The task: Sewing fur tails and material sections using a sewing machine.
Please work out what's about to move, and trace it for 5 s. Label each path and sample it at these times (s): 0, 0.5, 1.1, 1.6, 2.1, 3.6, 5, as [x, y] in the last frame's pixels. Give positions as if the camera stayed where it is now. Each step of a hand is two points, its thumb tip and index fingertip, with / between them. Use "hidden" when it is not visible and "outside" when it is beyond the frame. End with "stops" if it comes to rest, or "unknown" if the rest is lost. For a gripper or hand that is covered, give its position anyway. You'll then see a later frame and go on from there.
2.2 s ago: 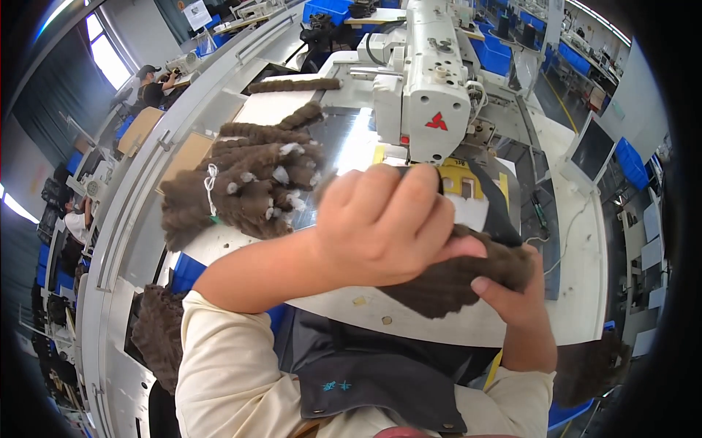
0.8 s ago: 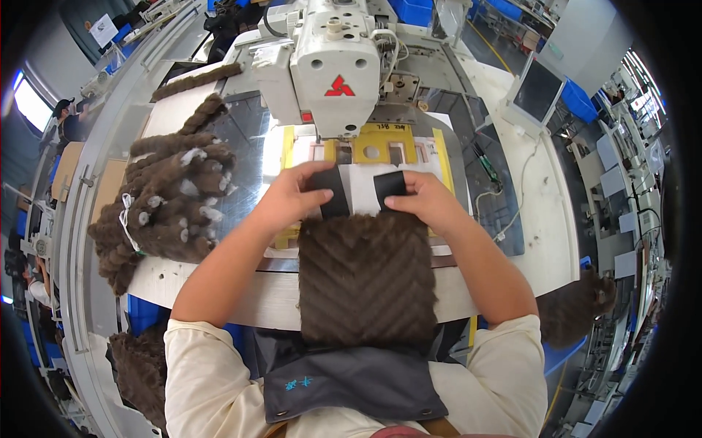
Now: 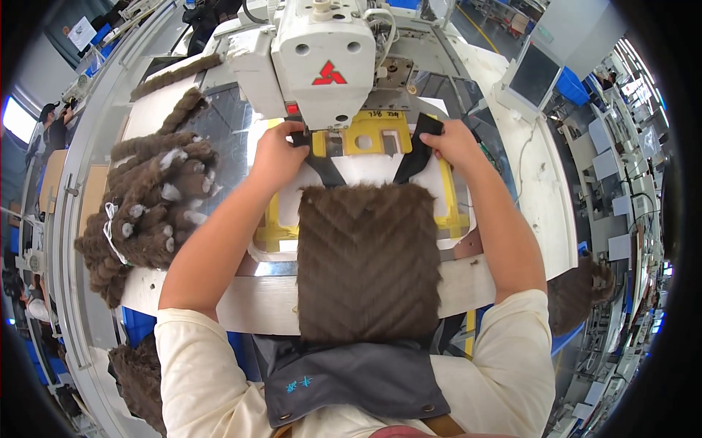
brown chevron fur panel with black straps: [367, 263] [366, 246] [371, 248] [370, 249] [369, 259] [366, 261] [369, 216]
left hand: [304, 149]/[300, 130] [297, 141]/[274, 124] [320, 210]/[313, 183] [316, 211]/[329, 163] [307, 233]/[313, 182] [349, 198]/[332, 160] [304, 168]/[302, 148]
right hand: [422, 138]/[433, 145] [427, 111]/[434, 109] [426, 185]/[429, 168] [421, 200]/[422, 181] [417, 212]/[410, 184] [421, 217]/[414, 191] [416, 156]/[414, 146]

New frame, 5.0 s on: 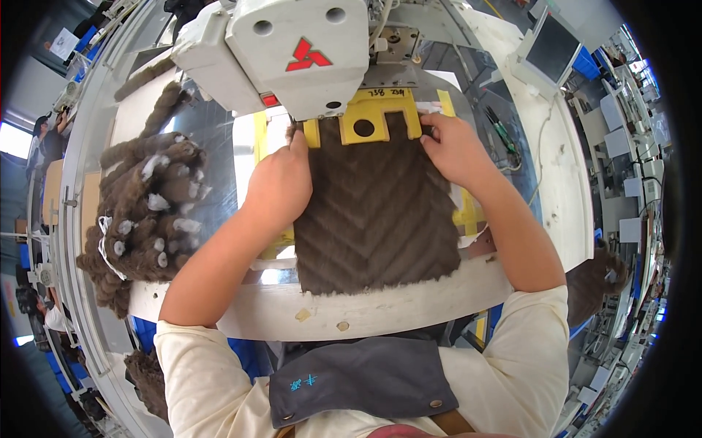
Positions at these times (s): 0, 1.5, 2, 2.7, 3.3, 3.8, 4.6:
brown chevron fur panel with black straps: [375, 208] [363, 227] [363, 225] [381, 208] [378, 204] [369, 195] [369, 238]
long brown fur tail: [139, 145] [139, 145] [139, 145] [139, 145] [139, 145] [139, 143] [158, 221]
left hand: [299, 158]/[296, 135] [289, 168]/[287, 152] [288, 169]/[288, 147] [305, 162]/[300, 142] [243, 165]/[247, 145] [154, 140]/[160, 134] [71, 214]/[64, 138]
right hand: [426, 139]/[423, 126] [426, 159]/[425, 134] [427, 153]/[426, 136] [439, 142]/[434, 130] [434, 141]/[430, 121] [427, 141]/[423, 120] [357, 265]/[339, 157]

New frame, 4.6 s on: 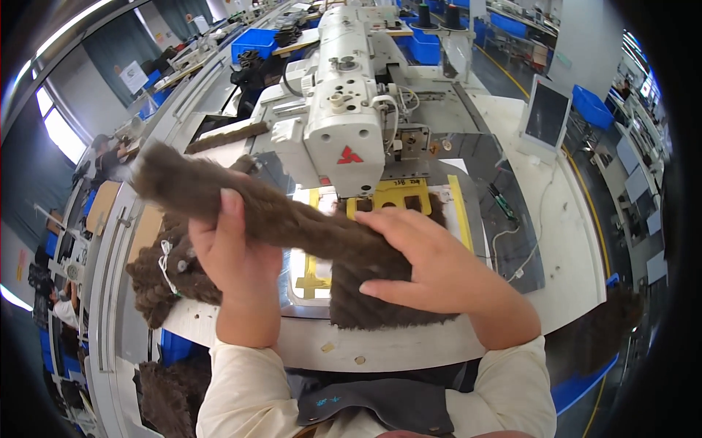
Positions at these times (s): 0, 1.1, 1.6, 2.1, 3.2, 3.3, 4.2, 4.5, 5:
long brown fur tail: [280, 219] [396, 257] [394, 255] [402, 259] [396, 262] [391, 266] [377, 275] [377, 273] [378, 269]
left hand: [223, 204]/[221, 168] [383, 283]/[374, 252] [373, 265]/[368, 241] [400, 269]/[400, 256] [364, 246]/[371, 225] [360, 249]/[370, 228] [356, 234]/[361, 226] [358, 239]/[359, 233] [357, 233]/[362, 223]
right hand: [372, 282]/[365, 217] [412, 272]/[415, 264] [403, 273]/[408, 267] [408, 267]/[410, 242] [379, 210]/[383, 202] [375, 212]/[380, 200] [378, 206]/[387, 208] [380, 200]/[383, 200] [387, 223]/[372, 215]

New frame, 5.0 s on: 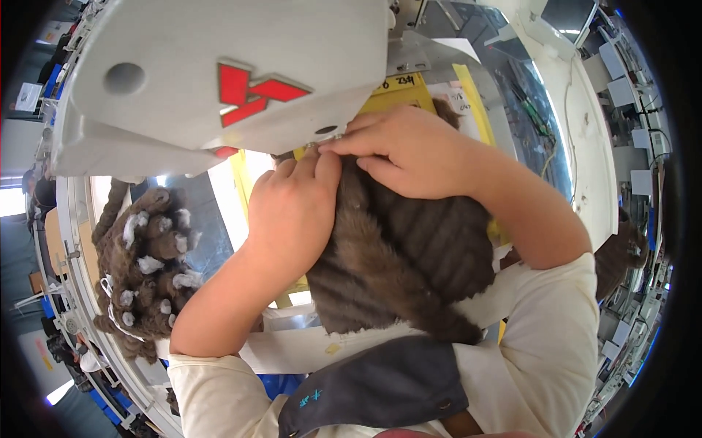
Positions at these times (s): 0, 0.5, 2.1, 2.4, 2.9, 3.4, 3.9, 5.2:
long brown fur tail: [373, 257] [372, 259] [394, 262] [394, 255] [396, 241] [383, 239] [376, 254] [380, 268]
left hand: [319, 184]/[323, 167] [318, 187]/[322, 165] [330, 240]/[347, 177] [329, 237]/[347, 172] [331, 219]/[345, 149] [318, 219]/[329, 147] [318, 217]/[305, 143] [316, 228]/[310, 151]
right hand: [367, 162]/[337, 153] [368, 167]/[351, 159] [377, 153]/[352, 145] [378, 145]/[354, 139] [377, 121]/[353, 119] [365, 109]/[352, 108] [367, 173]/[335, 163] [364, 173]/[342, 172]

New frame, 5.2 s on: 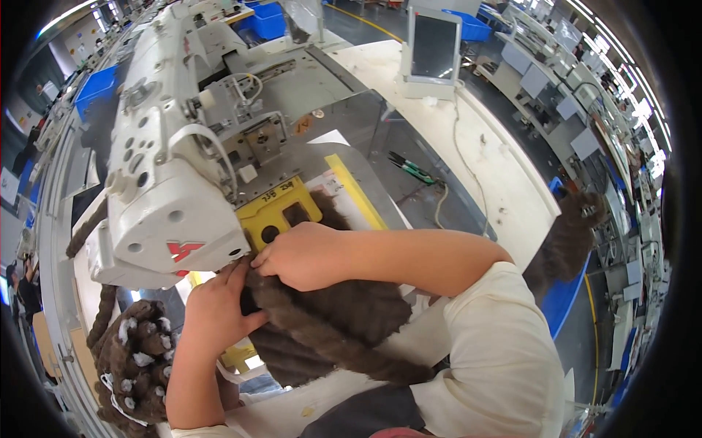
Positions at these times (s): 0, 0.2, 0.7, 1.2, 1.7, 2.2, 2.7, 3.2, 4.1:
long brown fur tail: [320, 337] [319, 345] [313, 341] [308, 340] [299, 345] [243, 387] [238, 393] [258, 385] [259, 384]
left hand: [262, 318]/[243, 262] [254, 323]/[240, 269] [254, 328]/[244, 271] [248, 319]/[236, 267] [295, 357]/[306, 331] [254, 404]/[251, 394] [266, 419]/[246, 419] outside/[306, 424] outside
right hand: [284, 270]/[271, 272] [283, 279]/[281, 281] [288, 283]/[288, 279] [275, 286]/[259, 280] [288, 286]/[271, 276] [315, 296]/[296, 284] [300, 361]/[293, 347] [275, 405]/[299, 410] [276, 405]/[303, 406]

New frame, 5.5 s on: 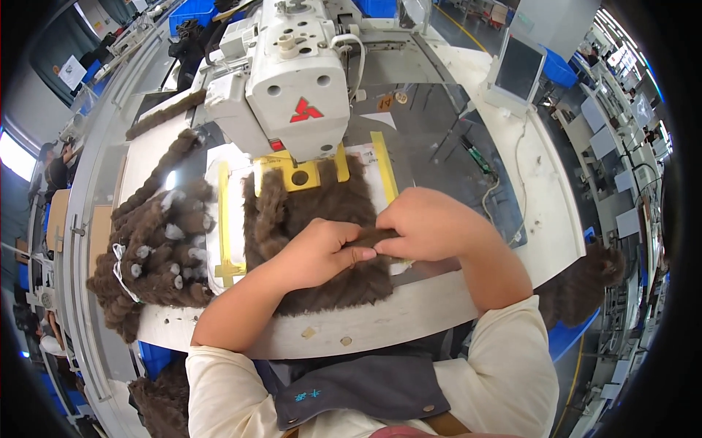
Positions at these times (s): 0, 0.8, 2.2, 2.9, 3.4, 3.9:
long brown fur tail: [296, 246] [285, 247] [306, 248] [326, 262] [316, 265] [317, 262]
left hand: [373, 255]/[354, 255] [340, 249]/[339, 241] [334, 230]/[333, 216] [320, 218]/[335, 193] [319, 209]/[327, 194] [315, 204]/[321, 195]
right hand: [385, 246]/[401, 239] [353, 261]/[352, 223] [347, 219]/[354, 206] [329, 179]/[336, 168] [322, 177]/[340, 163] [334, 172]/[341, 165]

